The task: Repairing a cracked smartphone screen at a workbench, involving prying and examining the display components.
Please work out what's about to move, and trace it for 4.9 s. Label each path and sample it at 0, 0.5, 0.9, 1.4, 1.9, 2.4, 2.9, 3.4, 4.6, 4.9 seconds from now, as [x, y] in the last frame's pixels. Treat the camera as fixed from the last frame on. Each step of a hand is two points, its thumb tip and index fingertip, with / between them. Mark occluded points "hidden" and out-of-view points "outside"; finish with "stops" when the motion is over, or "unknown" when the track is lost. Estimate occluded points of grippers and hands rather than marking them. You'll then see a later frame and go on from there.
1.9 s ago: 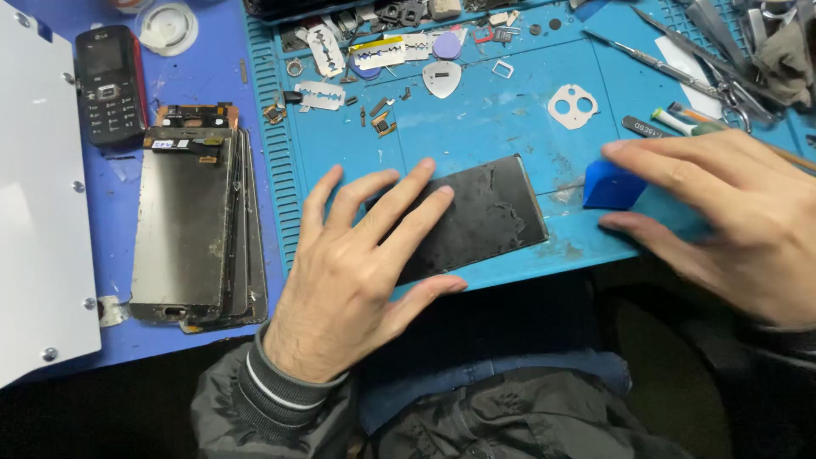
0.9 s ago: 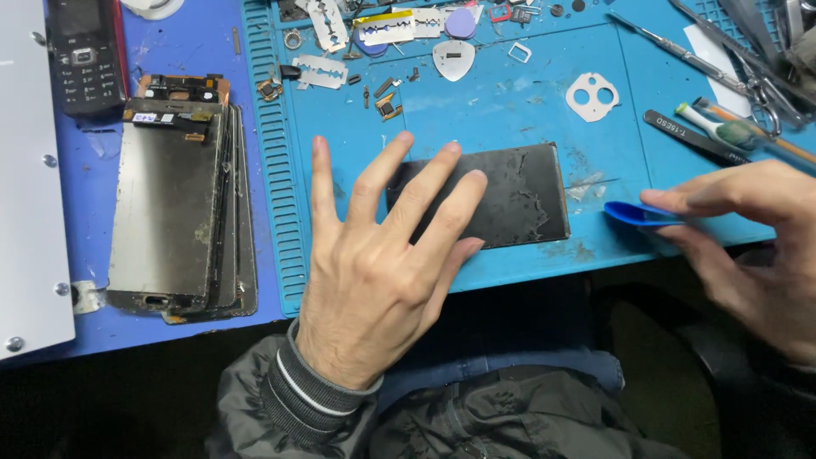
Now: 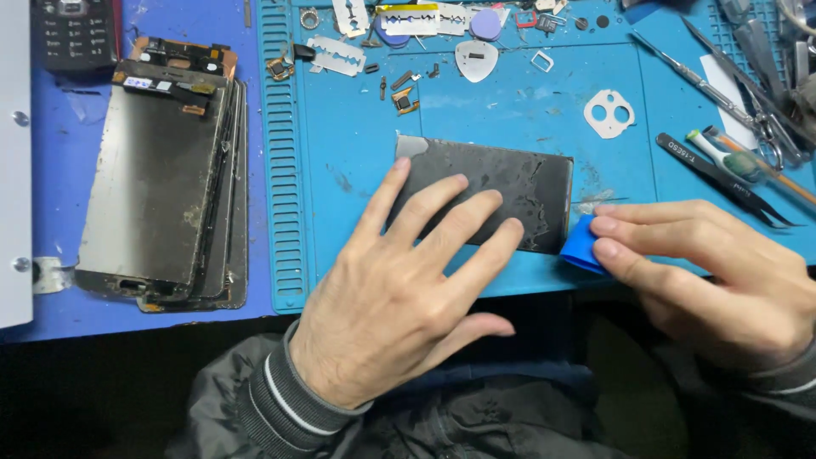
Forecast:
cracked black phone display panel: [482, 195] [460, 192] [455, 197] [453, 197] [456, 193] [457, 192] [457, 195] [458, 192] [460, 197] [462, 197]
folded blue plastic film: [585, 245] [541, 250] [515, 241] [515, 242] [532, 248] [538, 248] [523, 248] [520, 240] [541, 247] [600, 242]
left hand: [509, 333]/[513, 226] [474, 219]/[466, 248] [465, 218]/[461, 248] [462, 218]/[459, 251] [466, 214]/[461, 251] [465, 214]/[460, 250] [468, 217]/[462, 247] stops
right hand: [632, 271]/[595, 239] [594, 289]/[544, 257] [567, 272]/[521, 241] [562, 281]/[523, 246] [587, 284]/[537, 250] [585, 282]/[539, 252] [567, 280]/[530, 255] [553, 270]/[524, 246] [584, 284]/[542, 252] [638, 260]/[599, 229]

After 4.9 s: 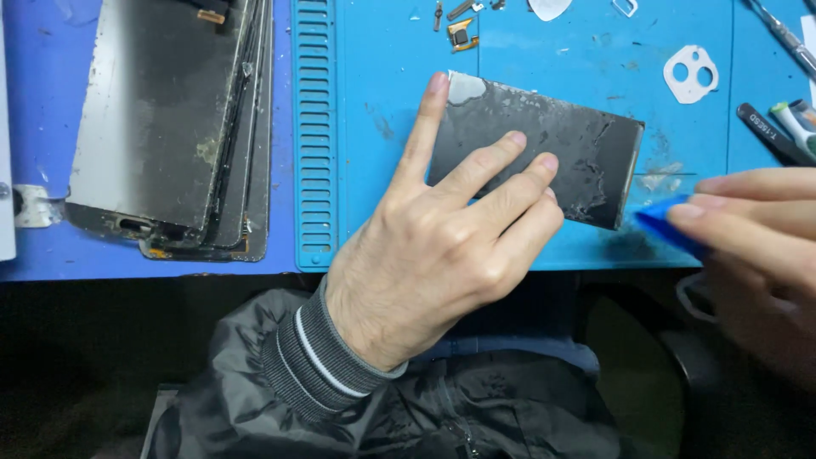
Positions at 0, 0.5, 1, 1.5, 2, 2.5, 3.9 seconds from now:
folded blue plastic film: [668, 223] [628, 224] [594, 222] [602, 215] [607, 214] [598, 225] [597, 213]
right hand: [707, 249]/[675, 209] [651, 234]/[643, 208] [625, 215]/[604, 211] [627, 212]/[617, 206] [626, 216]/[624, 205] [623, 223]/[614, 218] [615, 213]/[609, 205]

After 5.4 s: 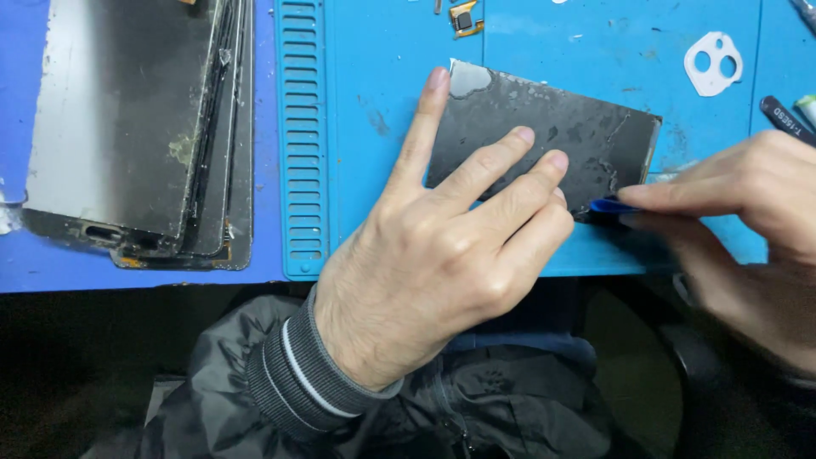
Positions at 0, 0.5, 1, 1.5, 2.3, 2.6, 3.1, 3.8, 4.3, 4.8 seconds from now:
cracked black phone display panel: [543, 144] [553, 146] [556, 146] [562, 148] [650, 167] [669, 166] outside outside outside outside
folded blue plastic film: [611, 207] [622, 203] [614, 202] [627, 207] outside outside outside hidden hidden hidden
left hand: [557, 186]/[536, 219] [560, 184]/[543, 222] [566, 189]/[548, 219] [573, 194]/[555, 224] [661, 332]/[673, 228] [647, 361]/[726, 264] unknown
right hand: [629, 206]/[627, 195] [638, 202]/[639, 191] [629, 202]/[629, 190] [639, 210]/[642, 195] [806, 155]/outside [747, 194]/[757, 122] unknown

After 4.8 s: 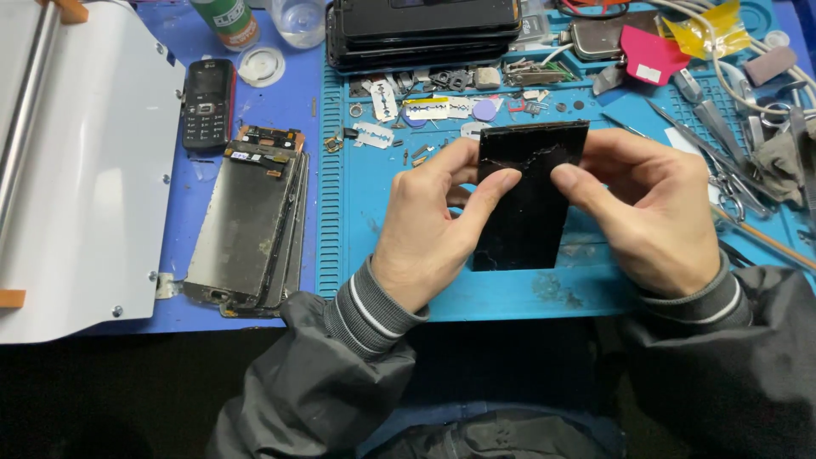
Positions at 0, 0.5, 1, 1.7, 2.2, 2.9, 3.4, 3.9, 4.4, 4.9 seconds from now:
left hand: [513, 174]/[505, 172] [513, 174]/[503, 176] [520, 179]/[500, 191] [517, 180]/[494, 194] [519, 178]/[492, 195] [520, 180]/[506, 191] [522, 177]/[482, 203] stops
right hand: [557, 177]/[555, 147] [566, 174]/[555, 157] [570, 186]/[561, 159] [576, 150]/[570, 174] [581, 159]/[572, 168] [574, 182]/[571, 166] [577, 182]/[573, 164] [592, 168]/[580, 170] [593, 154]/[586, 170] [594, 153]/[586, 172]

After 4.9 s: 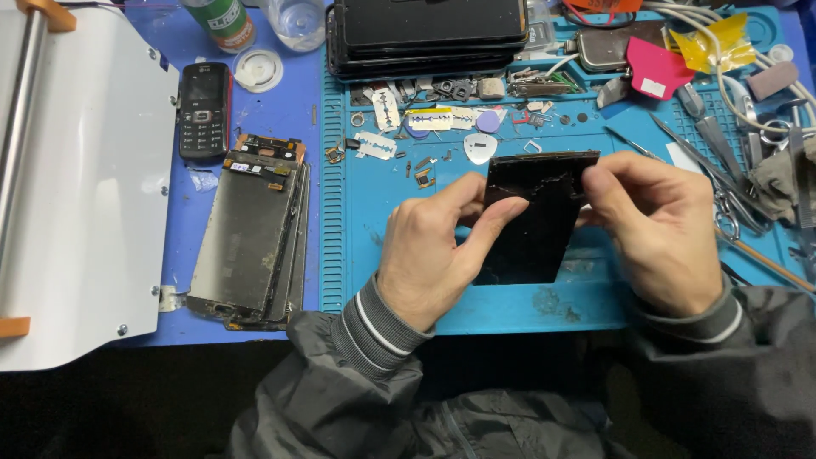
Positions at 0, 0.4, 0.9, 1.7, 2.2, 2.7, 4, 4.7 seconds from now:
right hand: [590, 173]/[582, 191] [574, 193]/[577, 174] [597, 173]/[584, 185] [554, 197]/[567, 183] [554, 194]/[552, 177] [554, 196]/[551, 172] [550, 195]/[550, 175] [570, 173]/[545, 173]

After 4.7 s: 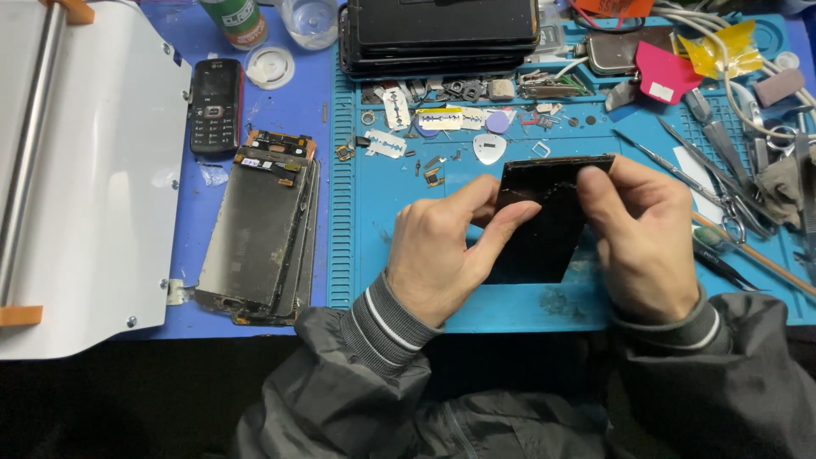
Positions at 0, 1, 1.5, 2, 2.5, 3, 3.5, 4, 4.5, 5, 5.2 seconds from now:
right hand: [585, 173]/[559, 173] [578, 161]/[561, 190] [567, 173]/[551, 166] [557, 170]/[546, 163] [560, 174]/[543, 166] [574, 175]/[551, 169] [566, 177]/[546, 172] [582, 167]/[592, 209] [579, 168]/[588, 201] [583, 173]/[592, 211] [573, 196]/[582, 204]

